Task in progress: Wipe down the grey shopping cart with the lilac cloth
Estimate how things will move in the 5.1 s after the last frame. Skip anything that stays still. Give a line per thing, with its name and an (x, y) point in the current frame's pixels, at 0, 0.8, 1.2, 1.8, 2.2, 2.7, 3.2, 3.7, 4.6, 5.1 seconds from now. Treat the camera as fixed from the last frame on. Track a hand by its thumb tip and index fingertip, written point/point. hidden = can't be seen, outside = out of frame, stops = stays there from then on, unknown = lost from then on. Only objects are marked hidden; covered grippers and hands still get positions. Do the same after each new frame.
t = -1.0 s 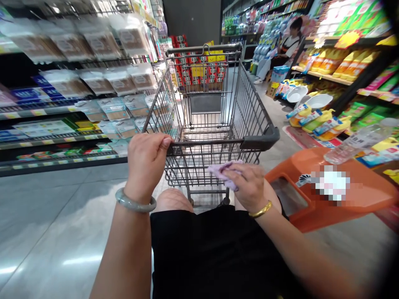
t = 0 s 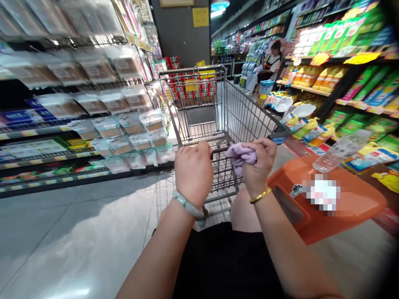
grey wire shopping cart: (212, 131) (216, 124) (221, 124) (225, 125) (229, 125) (233, 126) (235, 125) (233, 123) (235, 126) (232, 128)
lilac cloth: (241, 156) (210, 154) (233, 148) (254, 148) (249, 145) (252, 150) (248, 159) (247, 155) (263, 158) (277, 147)
left hand: (209, 148)/(208, 152) (210, 131)/(202, 147) (224, 128)/(216, 145) (253, 127)/(244, 141) (230, 122)/(223, 128) (238, 122)/(227, 129) (233, 122)/(228, 128) (241, 122)/(234, 130) (262, 128)/(249, 133) (270, 124)/(257, 133)
right hand: (250, 153)/(244, 146) (216, 153)/(209, 145) (235, 150)/(229, 139) (256, 147)/(253, 137) (255, 146)/(253, 136) (257, 150)/(247, 145) (248, 158)/(244, 156) (248, 155)/(246, 153) (270, 160)/(263, 156) (290, 142)/(283, 138)

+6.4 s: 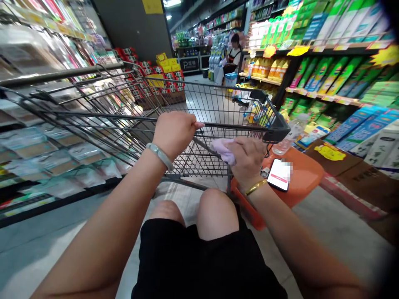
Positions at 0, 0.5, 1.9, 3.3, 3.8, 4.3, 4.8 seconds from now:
grey wire shopping cart: (175, 133) (156, 144) (157, 145) (86, 189) (77, 194) (84, 176) (62, 185)
lilac cloth: (224, 149) (209, 155) (218, 163) (237, 174) (197, 183) (145, 183) (103, 190)
left hand: (203, 123)/(192, 132) (194, 133)/(181, 143) (196, 138)/(188, 137) (152, 176)/(135, 193) (120, 180)/(100, 199) (94, 177)/(63, 204) (53, 184)/(20, 213)
right hand: (231, 149)/(224, 145) (215, 153)/(209, 151) (221, 161)/(219, 160) (227, 172)/(237, 165) (196, 180)/(193, 178) (156, 180)/(145, 180) (74, 215)/(68, 212)

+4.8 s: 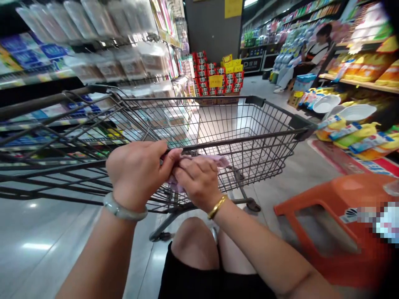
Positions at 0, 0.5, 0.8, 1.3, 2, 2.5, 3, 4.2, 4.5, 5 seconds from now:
grey wire shopping cart: (181, 154) (161, 160) (153, 163) (142, 168) (134, 172) (125, 180) (114, 191) (63, 206) (42, 209) (54, 202)
lilac cloth: (196, 166) (179, 175) (167, 168) (144, 183) (164, 200) (161, 206) (134, 222) (75, 235) (43, 233) (107, 213)
left hand: (179, 151)/(160, 164) (159, 150)/(156, 154) (134, 156)/(145, 147) (97, 164)/(98, 172) (93, 168)/(97, 175) (94, 170)/(98, 179) (60, 192)/(65, 203) outside/(2, 224) outside outside
right hand: (179, 177)/(175, 173) (163, 183)/(161, 181) (133, 183)/(133, 178) (114, 199)/(119, 195) (150, 211)/(149, 209) (150, 216)/(147, 213) (114, 238)/(117, 232) (63, 246)/(68, 242) (38, 238)/(43, 231) (111, 205)/(105, 204)

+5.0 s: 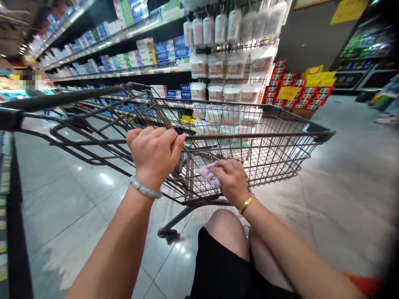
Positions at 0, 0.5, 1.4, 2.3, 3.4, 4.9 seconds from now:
grey wire shopping cart: (201, 149) (206, 145) (209, 145) (205, 145) (204, 150) (222, 147)
lilac cloth: (210, 174) (225, 168) (241, 154) (219, 162) (269, 139) (254, 165)
left hand: (185, 137)/(173, 149) (224, 134)/(219, 137) (224, 129)/(214, 139) (223, 130)/(214, 138) (224, 133)/(211, 143) (229, 133)/(219, 133)
right hand: (214, 170)/(210, 167) (227, 165)/(223, 163) (244, 153)/(241, 150) (222, 164)/(220, 161) (270, 138)/(271, 130) (256, 169)/(251, 164)

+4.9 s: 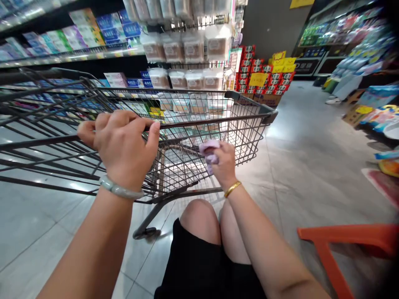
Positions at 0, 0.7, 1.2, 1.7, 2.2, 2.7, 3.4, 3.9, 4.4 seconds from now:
grey wire shopping cart: (159, 140) (169, 136) (183, 137) (190, 139) (191, 138) (205, 130) (176, 152) stops
lilac cloth: (210, 154) (222, 155) (241, 158) (248, 159) (247, 162) (250, 159) (249, 174) (241, 174) (233, 175)
left hand: (160, 124)/(156, 124) (197, 120)/(185, 132) (209, 123)/(194, 135) (218, 123)/(202, 135) (217, 126)/(202, 137) (220, 122)/(203, 135) (231, 131)/(212, 145) (233, 132)/(215, 144) (185, 136)/(171, 146)
right hand: (213, 157)/(207, 153) (227, 159)/(220, 151) (244, 163)/(238, 154) (249, 161)/(250, 154) (250, 162)/(252, 156) (253, 159)/(253, 153) (256, 171)/(259, 164) (243, 172)/(244, 166) (240, 173)/(237, 163)

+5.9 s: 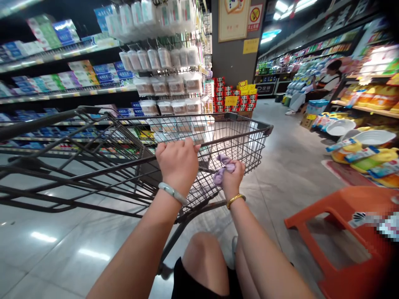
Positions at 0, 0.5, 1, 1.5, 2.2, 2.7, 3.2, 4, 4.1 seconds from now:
grey wire shopping cart: (175, 163) (174, 165) (174, 162) (173, 161) (193, 157) (205, 153) (207, 149) (205, 155) (204, 154)
lilac cloth: (223, 169) (221, 173) (204, 182) (210, 176) (218, 169) (222, 159) (221, 162) (218, 180) hidden
left hand: (197, 144)/(190, 150) (189, 153)/(198, 146) (158, 152)/(150, 163) (171, 146)/(161, 160) (207, 141)/(199, 152) (219, 138)/(209, 147) (222, 137)/(213, 145) (225, 137)/(219, 142) (222, 142)/(220, 141)
right hand: (225, 172)/(226, 166) (223, 175)/(222, 170) (208, 184)/(204, 176) (212, 177)/(212, 172) (219, 172)/(219, 168) (220, 164)/(221, 159) (218, 172)/(216, 162) (216, 175)/(216, 169) (210, 176)/(210, 167)

